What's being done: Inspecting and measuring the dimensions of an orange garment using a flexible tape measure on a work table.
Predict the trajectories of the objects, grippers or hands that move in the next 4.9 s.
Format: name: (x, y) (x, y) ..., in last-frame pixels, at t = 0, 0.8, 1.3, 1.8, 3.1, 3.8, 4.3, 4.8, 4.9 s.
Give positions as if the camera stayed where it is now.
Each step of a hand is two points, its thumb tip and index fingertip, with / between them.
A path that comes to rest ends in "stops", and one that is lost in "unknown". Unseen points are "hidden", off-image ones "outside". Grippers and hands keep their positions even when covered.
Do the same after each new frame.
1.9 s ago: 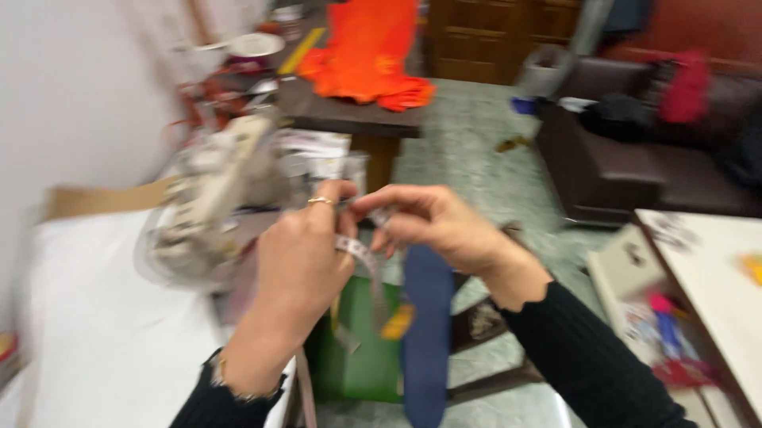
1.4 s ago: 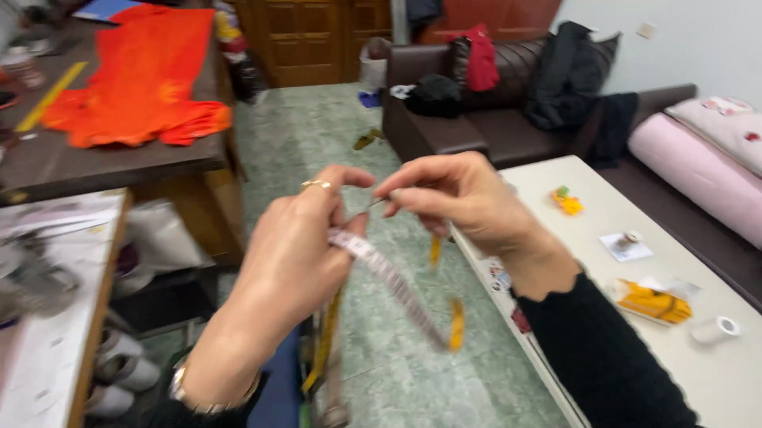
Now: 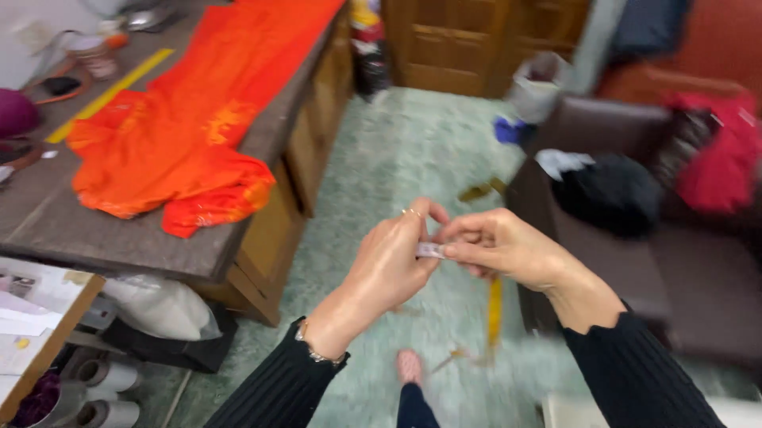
white and yellow flexible tape measure: (435, 251) (300, 60) (209, 8) (215, 36) (168, 96) (165, 102) stops
left hand: (440, 257)/(440, 227) (181, 142)/(188, 154) (106, 107)/(112, 110) (168, 117)/(175, 123) (132, 195)/(134, 201) (120, 199)/(120, 214) (120, 204)/(125, 217) stops
right hand: (447, 251)/(436, 246) (384, 23)/(381, 27) unknown

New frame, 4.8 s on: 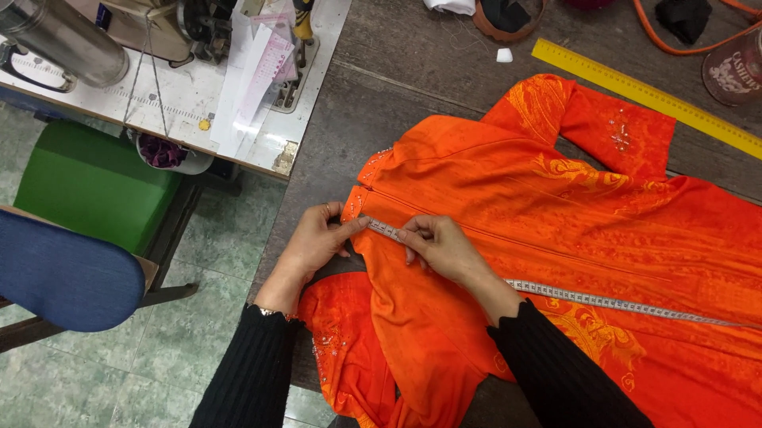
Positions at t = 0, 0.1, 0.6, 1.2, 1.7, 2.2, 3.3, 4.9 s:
white and yellow flexible tape measure: (607, 302) (608, 303) (610, 303) (633, 305) (587, 294) (662, 310) (668, 313) (643, 305)
left hand: (372, 222)/(364, 220) (371, 222)/(364, 220) (372, 222)/(364, 221) (364, 219)/(355, 217) (359, 215)/(347, 215) (341, 217)/(326, 224) (348, 221)/(331, 223) (348, 222)/(329, 228)
right hand: (400, 235)/(398, 243) (400, 235)/(397, 243) (402, 235)/(399, 243) (435, 254)/(434, 255) (623, 311)/(621, 313) (734, 333)/(740, 347) outside unknown

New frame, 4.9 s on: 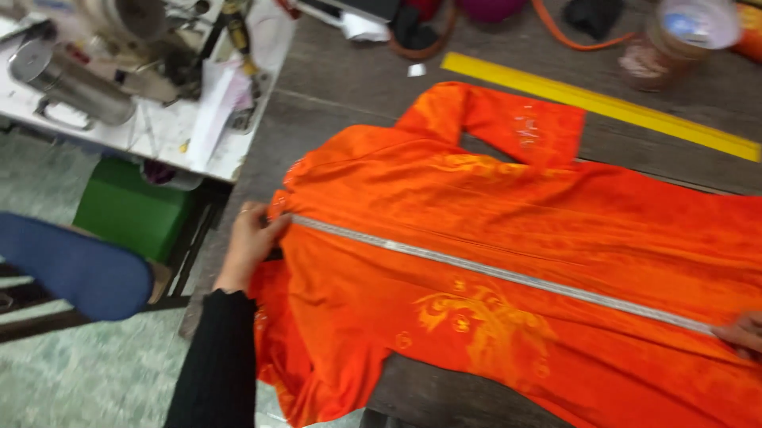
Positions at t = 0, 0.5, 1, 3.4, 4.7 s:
white and yellow flexible tape measure: (571, 291) (549, 287) (586, 293) (576, 292) (692, 313)

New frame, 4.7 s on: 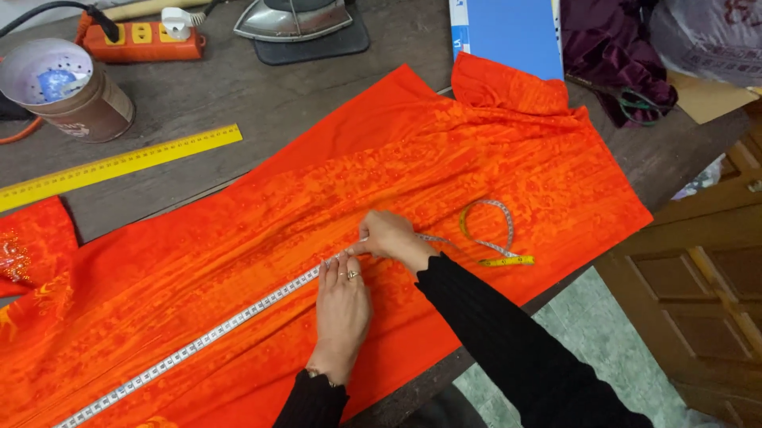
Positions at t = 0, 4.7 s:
white and yellow flexible tape measure: (286, 290) (466, 187)
right hand: (348, 252)/(370, 249) (615, 113)/(610, 115)

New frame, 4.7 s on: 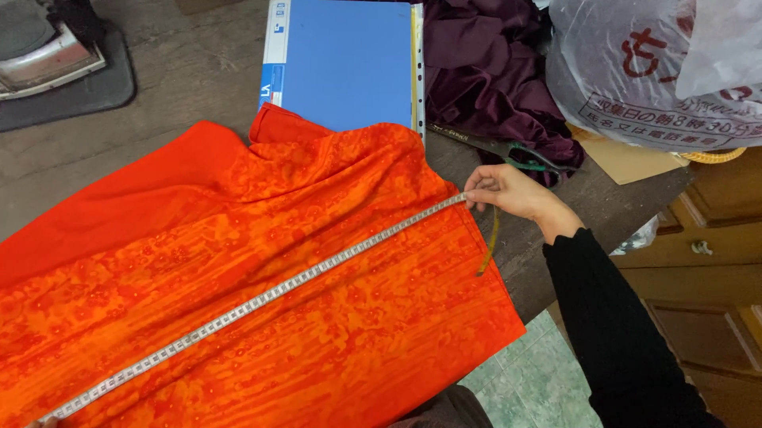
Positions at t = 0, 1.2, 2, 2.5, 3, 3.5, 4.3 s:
white and yellow flexible tape measure: (244, 309) (228, 318) (216, 323) (178, 349) (154, 361) (149, 365) (208, 327)
right hand: (468, 198)/(465, 198) (456, 201)/(462, 206) (458, 200)/(462, 204) (457, 202)/(466, 206) (463, 193)/(469, 198) (489, 198)/(488, 202) (454, 193)/(462, 199)

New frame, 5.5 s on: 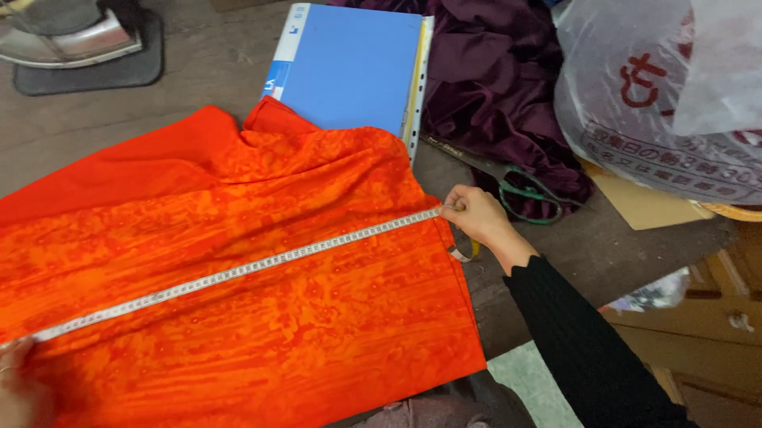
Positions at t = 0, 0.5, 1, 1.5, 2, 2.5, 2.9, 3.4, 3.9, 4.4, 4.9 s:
left hand: (33, 372)/(29, 337) (16, 371)/(22, 339) stops

